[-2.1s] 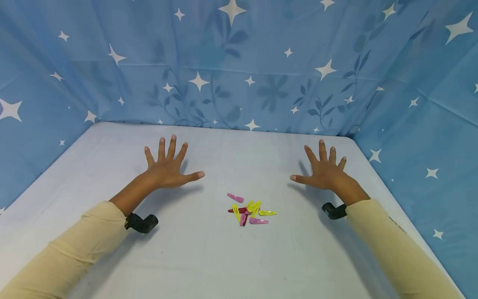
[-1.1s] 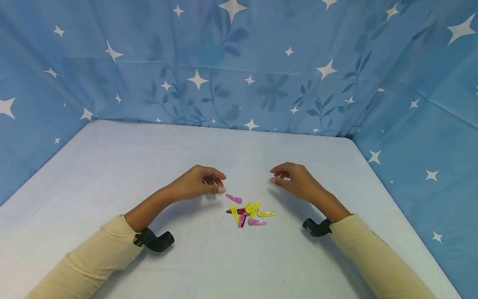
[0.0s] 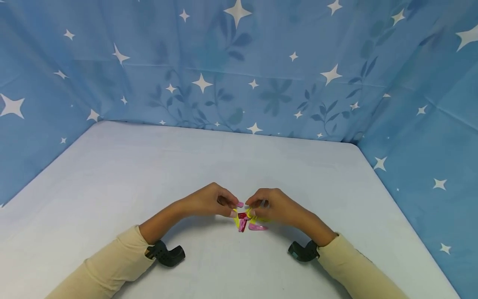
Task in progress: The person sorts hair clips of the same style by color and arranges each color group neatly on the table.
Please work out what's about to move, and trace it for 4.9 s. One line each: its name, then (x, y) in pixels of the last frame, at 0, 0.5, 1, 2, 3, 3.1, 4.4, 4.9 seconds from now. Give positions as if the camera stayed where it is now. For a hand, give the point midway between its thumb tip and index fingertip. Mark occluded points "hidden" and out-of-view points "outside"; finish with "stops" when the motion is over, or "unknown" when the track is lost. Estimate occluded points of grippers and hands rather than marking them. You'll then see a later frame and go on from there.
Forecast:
yellow snap hair clip: (237, 220) (237, 220) (238, 218) (231, 201) (232, 185) (233, 185) (237, 170) (237, 169)
yellow snap hair clip: (250, 213) (251, 213) (252, 215) (263, 199) (262, 186) (261, 184) (243, 168) (244, 168)
left hand: (240, 212) (240, 215) (239, 215) (233, 196) (238, 179) (238, 177) (242, 162) (242, 162)
right hand: (253, 210) (256, 214) (256, 216) (263, 198) (262, 184) (261, 181) (247, 163) (249, 164)

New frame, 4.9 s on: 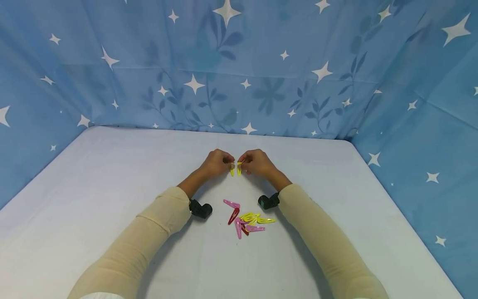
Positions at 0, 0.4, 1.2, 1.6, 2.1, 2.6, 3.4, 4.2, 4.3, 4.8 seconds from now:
right hand: (244, 164) (242, 164) (247, 164) (249, 167) (252, 173) (252, 183) (251, 205) (248, 218) (248, 219) (248, 215)

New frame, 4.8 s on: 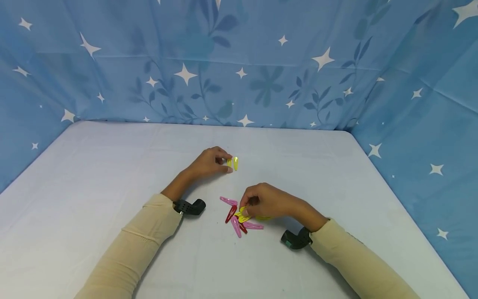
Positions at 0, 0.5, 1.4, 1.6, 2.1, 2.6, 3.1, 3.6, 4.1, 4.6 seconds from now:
yellow snap hair clip: (244, 212) (251, 201) (249, 186) (247, 179) (246, 170) (247, 166) (244, 162) stops
right hand: (246, 214) (247, 202) (249, 181) (249, 174) (248, 163) (249, 160) (247, 157) (246, 157) (246, 156) (251, 169)

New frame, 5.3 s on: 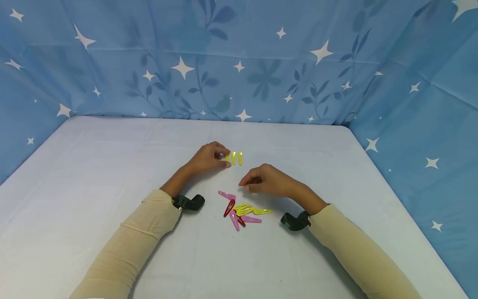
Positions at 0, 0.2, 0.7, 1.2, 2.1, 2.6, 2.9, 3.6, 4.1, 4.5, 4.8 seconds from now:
yellow snap hair clip: (241, 207) (241, 207) (241, 207) (238, 208) (238, 206) (239, 203) (241, 202) (239, 193) (244, 176) (246, 165) (248, 161)
right hand: (246, 189) (246, 197) (242, 208) (242, 212) (240, 208) (240, 204) (242, 204) (238, 190) (245, 173) (247, 161) (249, 157)

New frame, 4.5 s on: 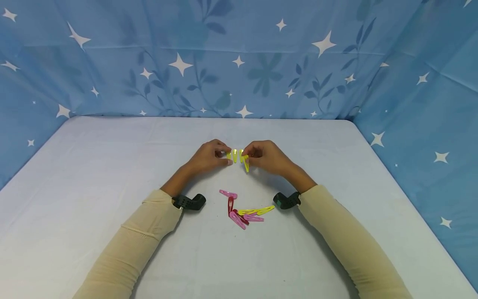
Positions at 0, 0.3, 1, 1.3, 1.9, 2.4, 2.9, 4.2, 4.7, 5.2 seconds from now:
right hand: (248, 159) (250, 155) (250, 152) (250, 152) (251, 149) (247, 163) (247, 183) (244, 207) (243, 211) (245, 213)

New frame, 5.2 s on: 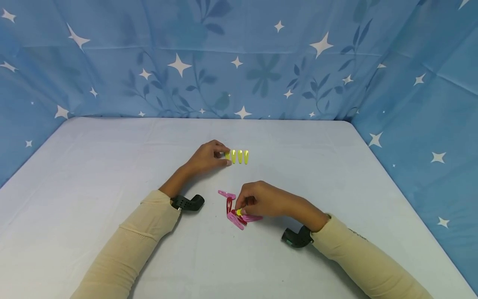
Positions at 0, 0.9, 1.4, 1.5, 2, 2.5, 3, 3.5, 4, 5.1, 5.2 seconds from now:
yellow snap hair clip: (243, 212) (245, 205) (245, 199) (245, 195) (251, 176) (255, 163) (255, 159) stops
right hand: (243, 213) (243, 206) (243, 196) (245, 192) (251, 172) (257, 158) (257, 154) (257, 152) (256, 152) (263, 155) (263, 158)

